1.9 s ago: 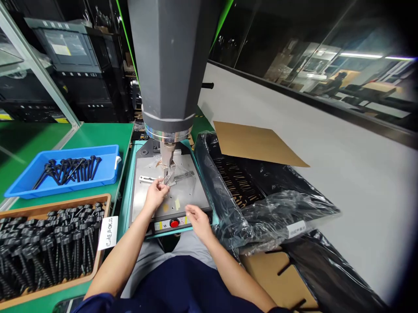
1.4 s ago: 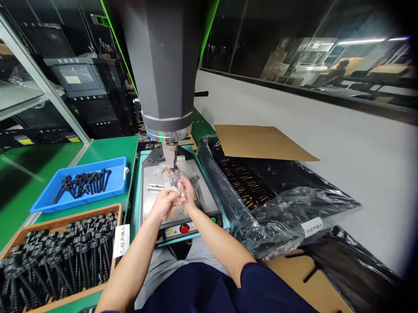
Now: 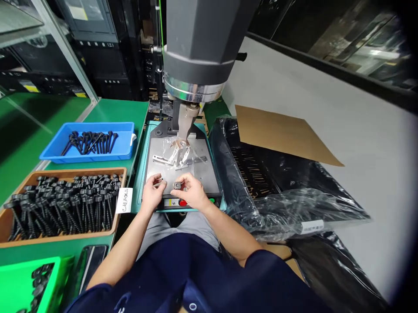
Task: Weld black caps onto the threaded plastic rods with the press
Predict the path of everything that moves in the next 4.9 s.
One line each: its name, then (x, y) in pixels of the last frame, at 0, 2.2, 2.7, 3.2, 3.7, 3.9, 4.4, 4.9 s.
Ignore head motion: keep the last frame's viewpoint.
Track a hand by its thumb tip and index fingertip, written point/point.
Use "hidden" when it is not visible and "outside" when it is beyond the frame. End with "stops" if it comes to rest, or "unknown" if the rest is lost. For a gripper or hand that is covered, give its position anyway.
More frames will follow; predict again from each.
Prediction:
black threaded rod: hidden hidden hidden hidden (192, 186) (188, 186) (184, 190) (186, 188)
black plastic cap: hidden hidden hidden hidden (191, 182) (187, 182) (183, 185) (187, 184)

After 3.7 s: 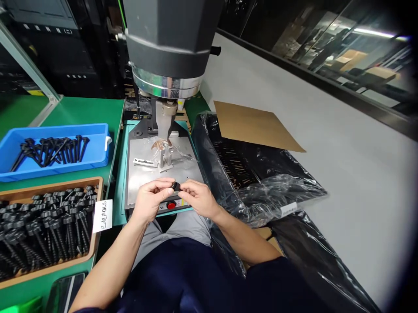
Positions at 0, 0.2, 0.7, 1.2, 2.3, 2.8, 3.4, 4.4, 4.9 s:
black threaded rod: (178, 190) (173, 190) (169, 196) (172, 192) hidden (166, 150) (165, 152) stops
black plastic cap: (176, 186) (172, 187) (168, 191) (172, 189) hidden (168, 143) stops
left hand: (173, 190)/(169, 185) (169, 191)/(166, 187) (166, 192)/(165, 190) (169, 194)/(170, 191) (163, 153)/(156, 141) (164, 149)/(155, 135) (162, 149)/(153, 135) (164, 152)/(155, 136) (163, 156)/(153, 137)
right hand: (179, 194)/(179, 195) (174, 195)/(175, 194) (172, 197)/(173, 197) (171, 195)/(173, 196) (163, 163)/(162, 154) (167, 145)/(164, 138) (166, 143)/(163, 144) (172, 153)/(172, 146) (173, 172)/(169, 165)

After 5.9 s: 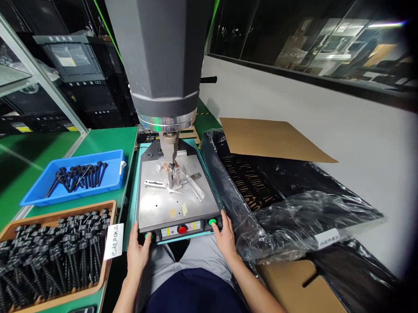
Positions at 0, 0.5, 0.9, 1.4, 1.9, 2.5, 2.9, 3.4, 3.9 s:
clear plastic film: (176, 174) (176, 174) (176, 174) (177, 179) (170, 177) (170, 175) (166, 176) (170, 179) (170, 179)
black threaded rod: (173, 175) (173, 175) (173, 175) (173, 175) (173, 175) (171, 174) (175, 194) (165, 229) (148, 236)
black plastic cap: (174, 165) (174, 165) (174, 165) (174, 165) (174, 165) (171, 166) (174, 184) (163, 228) (146, 232)
left hand: (147, 233)/(136, 220) (147, 236)/(135, 223) (162, 212)/(154, 199) (172, 184)/(167, 177) (170, 183)/(165, 169) (165, 181)/(156, 164) (159, 186)/(155, 170) (155, 204)/(149, 197) (151, 240)/(153, 238)
right hand: (215, 222)/(221, 210) (215, 223)/(221, 210) (215, 223)/(221, 210) (191, 222)/(189, 214) (178, 180)/(180, 176) (169, 168)/(170, 163) (170, 186)/(176, 184) (158, 239)/(166, 224) (152, 245)/(157, 221)

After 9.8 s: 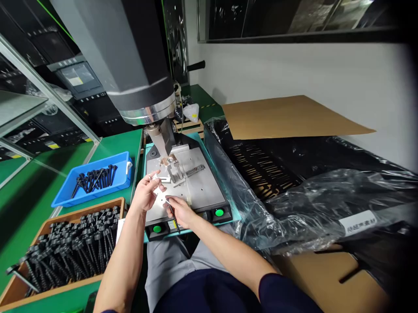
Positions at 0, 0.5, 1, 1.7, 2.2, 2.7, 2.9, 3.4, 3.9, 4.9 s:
clear plastic film: (167, 170) (169, 169) (169, 169) (167, 167) (168, 163) (174, 165) (172, 168) (175, 170) stops
black threaded rod: (174, 217) (176, 166) stops
black plastic cap: (168, 201) (173, 161) stops
left hand: (160, 179)/(159, 172) (157, 171)/(154, 162) (156, 168)/(154, 160) (158, 171)/(156, 162) (160, 169)/(153, 158) (163, 169)/(157, 159) (162, 170)/(157, 160) (161, 175)/(155, 166) (162, 179)/(155, 169) (155, 232)/(146, 218)
right hand: (169, 198)/(167, 196) (172, 164)/(173, 158) (168, 159)/(168, 154) (175, 157)/(173, 154) unknown

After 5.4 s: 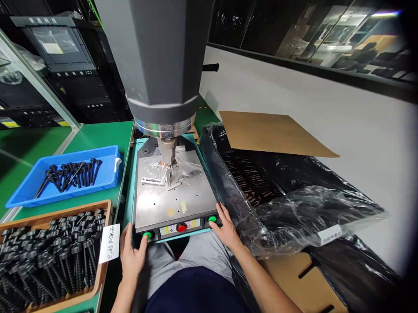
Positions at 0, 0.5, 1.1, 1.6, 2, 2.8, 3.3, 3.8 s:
black threaded rod: (172, 171) (172, 171) (172, 171) (170, 169) (171, 172) (166, 232) (157, 220) outside
black plastic cap: (173, 162) (173, 162) (173, 162) (170, 162) (171, 164) (163, 220) (158, 214) outside
left hand: (144, 234)/(131, 221) (160, 192)/(151, 183) (167, 187)/(162, 179) (163, 180)/(158, 172) (158, 179)/(154, 171) (152, 200)/(143, 191) (163, 230)/(160, 225) outside
right hand: (212, 220)/(216, 203) (213, 212)/(213, 204) (169, 184)/(171, 175) (168, 166)/(168, 158) (167, 169)/(171, 164) (158, 236)/(157, 221) (153, 230)/(155, 209) (152, 235)/(152, 224)

